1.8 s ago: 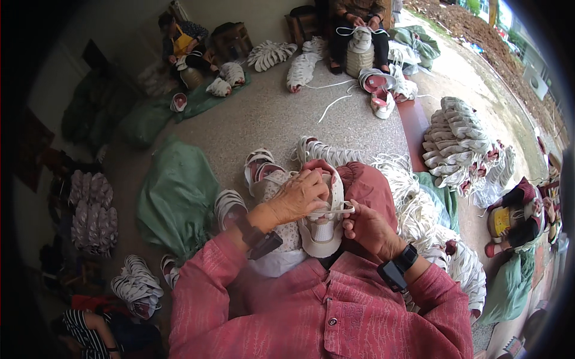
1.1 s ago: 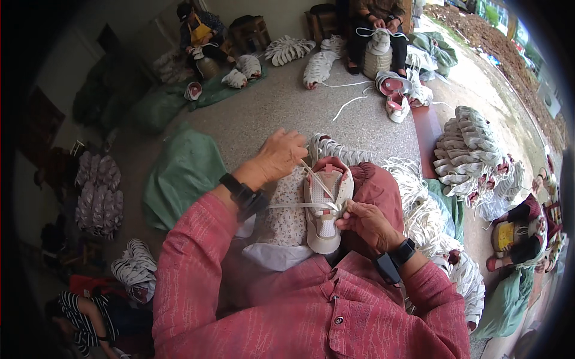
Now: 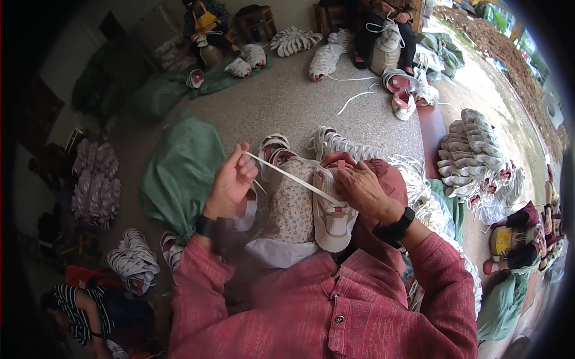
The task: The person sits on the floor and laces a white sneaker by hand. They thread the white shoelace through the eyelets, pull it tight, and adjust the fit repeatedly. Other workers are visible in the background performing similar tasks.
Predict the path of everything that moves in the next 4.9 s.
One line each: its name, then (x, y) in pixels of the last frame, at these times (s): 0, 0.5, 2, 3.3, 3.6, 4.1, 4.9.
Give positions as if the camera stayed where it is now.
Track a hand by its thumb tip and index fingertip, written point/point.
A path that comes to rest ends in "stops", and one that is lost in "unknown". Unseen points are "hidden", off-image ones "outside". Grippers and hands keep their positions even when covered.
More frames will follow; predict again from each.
white shoelace: (301, 182) (331, 202) (343, 208) (370, 209) (324, 212) (329, 216) (336, 215)
left hand: (238, 145)/(248, 146) (164, 182)/(169, 176) (326, 204)/(319, 205) (316, 210)/(327, 197) (320, 215)/(323, 204) (327, 212)/(325, 207) (324, 213)/(322, 207)
right hand: (339, 189)/(340, 183) (420, 162)/(417, 183) (332, 223)/(329, 211) (327, 210)/(323, 204) (338, 196)/(334, 176) (335, 202)/(333, 174) (345, 212)/(330, 171)

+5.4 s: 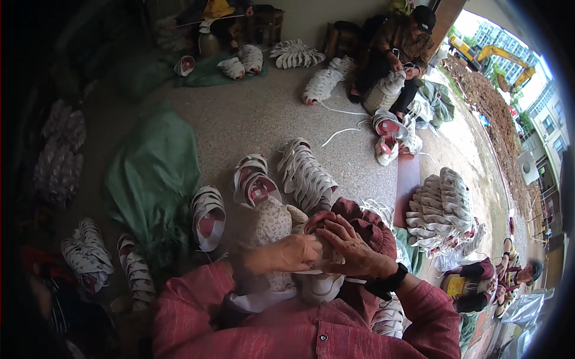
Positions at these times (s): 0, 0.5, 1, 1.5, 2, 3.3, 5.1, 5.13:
right hand: (327, 270)/(320, 231) (321, 265)/(320, 228) (320, 265)/(321, 229) (320, 266)/(320, 229) (318, 262)/(320, 230) (320, 258)/(322, 229) (322, 265)/(321, 261) (320, 265)/(320, 261)

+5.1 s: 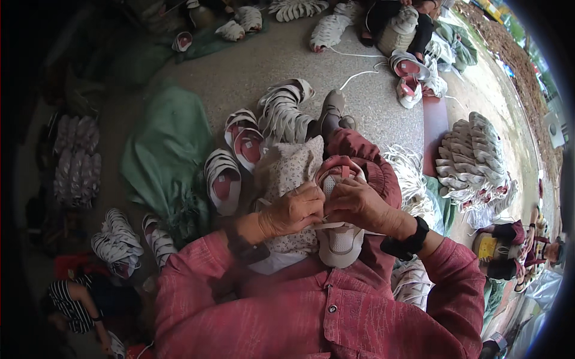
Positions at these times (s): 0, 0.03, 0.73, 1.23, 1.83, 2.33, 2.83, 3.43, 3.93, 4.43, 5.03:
white shoelace: (331, 225) (330, 225) (327, 231) (353, 205) (354, 207) (353, 201) (358, 201) (348, 221) (348, 221) (348, 221) (352, 219)
left hand: (318, 220)/(318, 215) (318, 220)/(318, 215) (319, 228)/(320, 213) (330, 232)/(325, 213) (342, 232)/(339, 217) (325, 232)/(323, 220) (334, 216)/(338, 190) (346, 151)/(352, 152) (352, 166)/(348, 165) (347, 190)/(346, 179) (335, 216)/(343, 207)
right hand: (334, 219)/(332, 214) (333, 220)/(331, 214) (331, 219)/(330, 216) (466, 126)/(463, 123) (371, 206)/(370, 193) (408, 160)/(410, 159) (437, 169)/(436, 171) (343, 185)/(342, 159) (351, 183)/(354, 153) (352, 186)/(357, 154) (374, 211)/(372, 200)

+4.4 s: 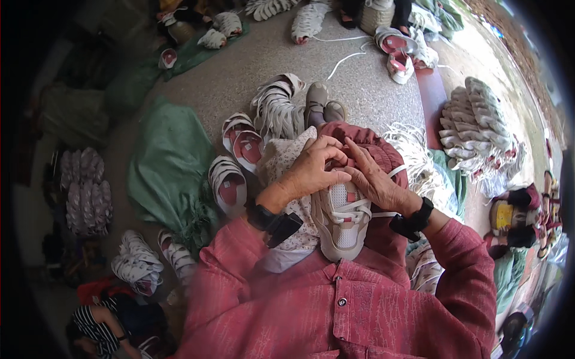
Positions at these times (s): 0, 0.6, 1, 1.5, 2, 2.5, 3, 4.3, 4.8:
white sneaker with pink lining: (341, 208) (342, 204) (336, 194) (337, 199) (343, 203) (344, 201) (315, 199) (312, 202) (317, 199)
white shoelace: (350, 210) (353, 207) (360, 203) (364, 202) (354, 207) (343, 210) (322, 206) (333, 209) (334, 200)
left hand: (343, 178)/(340, 167) (332, 207)/(338, 196) (355, 243)/(374, 219) (343, 232)/(357, 215) (301, 282)/(299, 285) (185, 228)/(192, 223) (207, 220)/(206, 221) (233, 182)/(235, 182) (206, 227)/(208, 221)
right hand: (346, 173)/(347, 140) (374, 195)/(371, 185) (405, 198)/(411, 196) (411, 185)/(404, 197) (472, 160)/(469, 163) (491, 196)/(489, 190) (446, 204)/(446, 199) (446, 209)/(444, 207) (440, 207)/(441, 204)

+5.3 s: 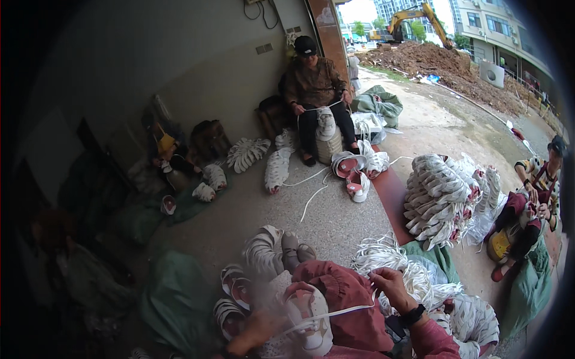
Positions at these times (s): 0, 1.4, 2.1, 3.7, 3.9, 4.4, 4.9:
white shoelace: (319, 317) (306, 322) (316, 323) (307, 317) (288, 314) (296, 324) (306, 324)
left hand: (281, 323)/(280, 322) (264, 330)/(264, 318) (313, 318)/(313, 314) (278, 295)/(276, 294) (171, 261)/(170, 262) (264, 335)/(263, 332) (305, 317)/(304, 309)
right hand: (373, 276)/(370, 278) (379, 288)/(380, 289) (327, 316)/(326, 320) (323, 316)/(319, 307) (320, 315)/(317, 303) (328, 314)/(323, 309) (328, 320)/(324, 316)

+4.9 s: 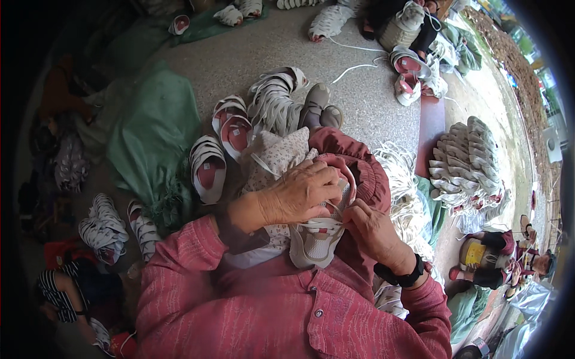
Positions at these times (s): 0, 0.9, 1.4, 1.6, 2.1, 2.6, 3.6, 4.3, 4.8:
white sneaker with pink lining: (322, 214) (324, 213) (322, 213) (320, 213) (325, 212) (320, 214) (324, 223) (321, 212) (307, 208)
white shoelace: (325, 221) (320, 225) (318, 223) (318, 222) (327, 221) (325, 183) (335, 218) (262, 190) (251, 187)
left hand: (327, 210)/(333, 199) (343, 199)/(339, 199) (339, 198)/(324, 197) (337, 198)/(325, 197) (340, 187)/(322, 193) (297, 130)/(292, 139) (293, 215)/(302, 234) (150, 144)/(171, 144) (129, 161)/(126, 157)
right hand: (348, 226)/(349, 220) (347, 232)/(339, 219) (350, 234)/(344, 227) (349, 226)/(349, 220) (363, 209)/(364, 201) (332, 203)/(334, 197) (415, 254)/(414, 256) (321, 212)/(317, 203) (310, 193)/(318, 191)

